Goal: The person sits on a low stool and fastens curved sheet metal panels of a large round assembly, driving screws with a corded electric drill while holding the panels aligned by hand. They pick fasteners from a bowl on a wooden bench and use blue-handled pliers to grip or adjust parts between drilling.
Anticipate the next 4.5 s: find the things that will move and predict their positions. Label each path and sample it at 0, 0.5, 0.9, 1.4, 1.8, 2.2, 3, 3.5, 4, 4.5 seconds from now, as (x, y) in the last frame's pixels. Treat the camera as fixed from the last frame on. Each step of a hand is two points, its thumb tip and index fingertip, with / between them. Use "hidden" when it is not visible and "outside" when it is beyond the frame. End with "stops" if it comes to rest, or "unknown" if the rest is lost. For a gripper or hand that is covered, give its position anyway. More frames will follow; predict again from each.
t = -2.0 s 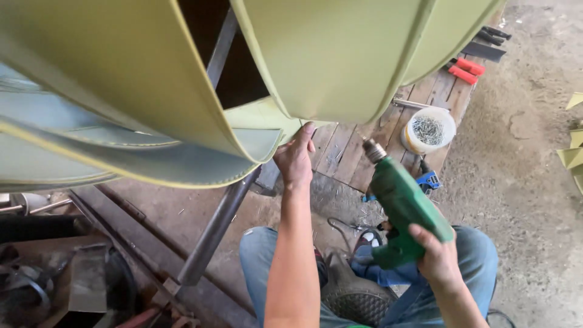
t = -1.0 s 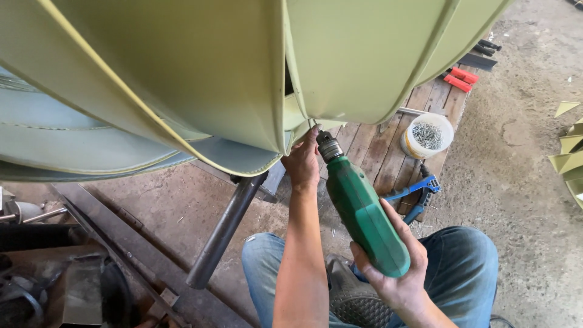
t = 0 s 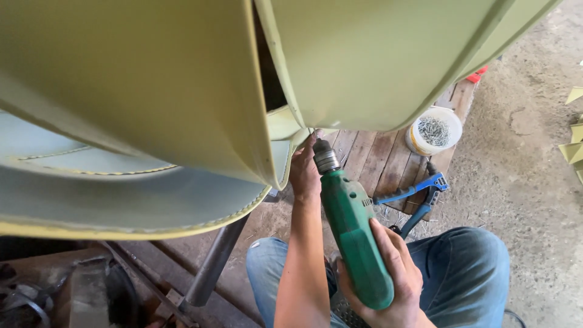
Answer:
green corded electric drill: (354, 231) (350, 230) (351, 231) (343, 233) (403, 218) (379, 155) (385, 159) stops
blue-handled rivet pliers: (425, 190) (425, 190) (425, 190) (425, 190) (425, 190) (425, 190) (428, 201) (400, 219) (341, 194) (336, 181)
round pale green sheet metal turbine ventilator: (255, 91) (259, 90) (257, 91) (223, 73) (231, 79) (265, 71) (275, 54) (213, 76) (208, 80) (244, 48)
left hand: (311, 137)/(320, 135) (314, 139)/(321, 134) (312, 139)/(316, 131) (311, 134)/(304, 124) (306, 128)/(298, 124) (292, 151)/(293, 145) (297, 128)/(283, 119) (296, 134)/(292, 135) (303, 139)/(296, 134) (306, 139)/(303, 139)
right hand: (343, 264)/(375, 220) (339, 259)/(369, 216) (340, 260)/(370, 218) (331, 248)/(360, 201) (395, 231)/(400, 203) (384, 149)/(365, 147) (419, 207)/(430, 205) (373, 199)/(371, 193) (325, 170)/(341, 160) (312, 171)/(330, 151)

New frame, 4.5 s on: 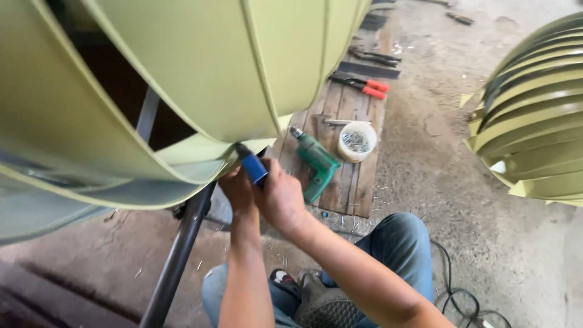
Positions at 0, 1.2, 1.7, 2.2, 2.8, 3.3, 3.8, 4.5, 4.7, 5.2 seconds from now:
blue-handled rivet pliers: (254, 169) (259, 175) (267, 180) (264, 178) (268, 178) (268, 174) (276, 174) (311, 234) (300, 246) (281, 288)
round pale green sheet metal turbine ventilator: (173, 87) (159, 110) stops
left hand: (246, 157)/(244, 158) (263, 170)/(247, 161) (262, 172)/(251, 161) (258, 165)/(251, 163) (260, 165)/(253, 162) (258, 161)/(254, 157) (261, 161)/(258, 159) (321, 250)/(307, 247) (298, 260)/(283, 261) (281, 302)/(267, 303)
right hand: (251, 180)/(263, 159) (256, 208)/(260, 171) (264, 211)/(265, 174) (267, 204)/(266, 179) (269, 201)/(273, 180) (272, 201)/(273, 175) (277, 204)/(276, 160) (305, 268)/(298, 254) (336, 211)/(331, 207) (346, 152)/(345, 153)

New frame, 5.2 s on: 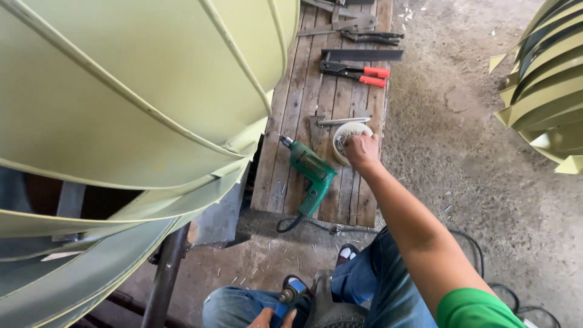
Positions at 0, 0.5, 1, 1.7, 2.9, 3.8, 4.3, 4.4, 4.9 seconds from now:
blue-handled rivet pliers: (286, 302) (289, 258) (268, 265) (272, 271) (348, 203) (326, 213) stops
round pale green sheet metal turbine ventilator: (128, 123) (128, 123) (128, 123) (128, 123) (128, 123) (128, 123) (150, 141) stops
small silver blind rivet: hidden (355, 160) (293, 263) hidden hidden hidden hidden hidden hidden
left hand: (290, 313)/(277, 314) (291, 264)/(279, 264) (278, 260)/(264, 250) (280, 271)/(268, 266) (316, 270)/(300, 256) (172, 256)/(175, 245) (179, 258)/(174, 250) (177, 262)/(173, 254) (112, 269)/(112, 262)
right hand: (346, 147)/(346, 148) (357, 162)/(354, 151) (298, 254)/(292, 244) (286, 262)/(277, 253) (345, 213)/(348, 208) (218, 214)/(214, 201) (213, 232)/(203, 221) (216, 228)/(211, 217) (207, 217)/(204, 195)

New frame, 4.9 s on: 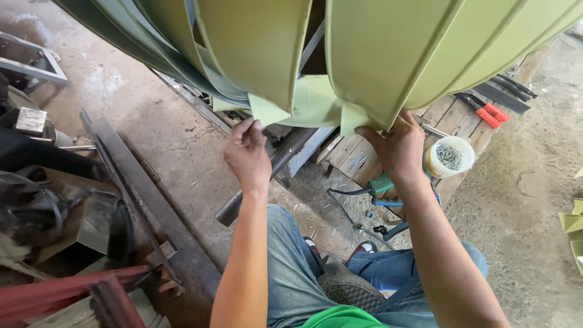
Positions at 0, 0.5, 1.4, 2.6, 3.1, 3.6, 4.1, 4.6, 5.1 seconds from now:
green corded electric drill: (383, 182) (383, 182) (383, 182) hidden hidden (422, 191) (387, 203) (376, 202) (367, 205)
round pale green sheet metal turbine ventilator: (314, 50) (310, 56) (309, 62) (309, 64) (304, 80) (306, 60) (315, 53) (324, 56) (323, 64)
left hand: (256, 125)/(256, 120) (342, 137)/(343, 135) (332, 121)/(337, 112) (340, 122)/(333, 116) (325, 125)/(324, 119) (338, 119)/(335, 114) (345, 117)/(350, 112) (356, 123)/(358, 118) (354, 125)/(352, 119)
right hand: (358, 134)/(370, 116) (353, 126)/(372, 110) (355, 122)/(377, 106) (369, 134)/(386, 121) (402, 159)/(403, 158) (433, 202)/(420, 181) (372, 239)/(410, 197) (356, 231)/(396, 194) (353, 235)/(380, 198)

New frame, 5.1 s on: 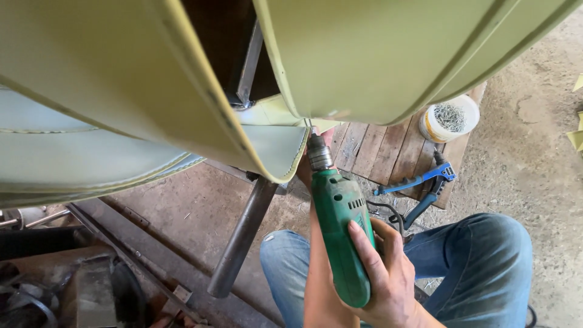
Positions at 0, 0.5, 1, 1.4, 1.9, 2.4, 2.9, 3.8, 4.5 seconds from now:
green corded electric drill: (343, 230) (346, 229) (376, 266) (386, 156) (369, 140) stops
blue-handled rivet pliers: (430, 180) (430, 180) (430, 180) (430, 180) (397, 184) (404, 185) (320, 161) (310, 155) (283, 149)
round pale green sheet metal turbine ventilator: (260, 73) (256, 75) (253, 72) (236, 71) (238, 78) (211, 68) (227, 49) (228, 50) (225, 74)
left hand: (311, 131)/(307, 124) (303, 142)/(299, 132) (301, 136)/(301, 129) (285, 147)/(278, 137) (282, 141)/(279, 135) (278, 135)/(277, 126) (288, 131)/(288, 125) (286, 134)/(289, 126) (287, 149)/(294, 150)
right hand: (338, 263)/(352, 223) (340, 264)/(357, 217) (374, 280)/(399, 241) (400, 152)/(379, 146) (399, 167)/(411, 169) (405, 194)/(405, 195) (317, 173)/(327, 163) (309, 166)/(328, 153) (305, 180)/(314, 153)

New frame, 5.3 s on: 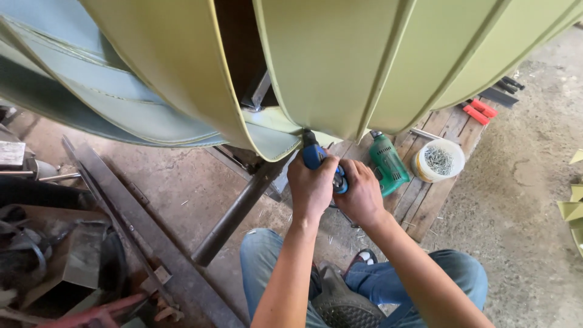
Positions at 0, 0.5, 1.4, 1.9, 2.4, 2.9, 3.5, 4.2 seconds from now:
blue-handled rivet pliers: (322, 164) (323, 161) (364, 219) (351, 233) (346, 243) (349, 237) (351, 230) (337, 238)
small silver blind rivet: hidden hidden hidden hidden hidden (436, 150) (391, 231) (389, 232)
left hand: (332, 154)/(327, 154) (332, 153)/(326, 151) (380, 251)/(358, 230) (356, 241)/(341, 234) (351, 249)/(337, 242) (352, 247)/(338, 242) (341, 239)/(341, 224) (338, 242)/(337, 234)
right hand: (332, 187)/(339, 167) (330, 181)/(342, 166) (349, 252)/(344, 232) (438, 160)/(440, 157) (428, 162)/(427, 161) (456, 146)/(453, 146) (404, 241)/(396, 230) (400, 239)/(399, 238)

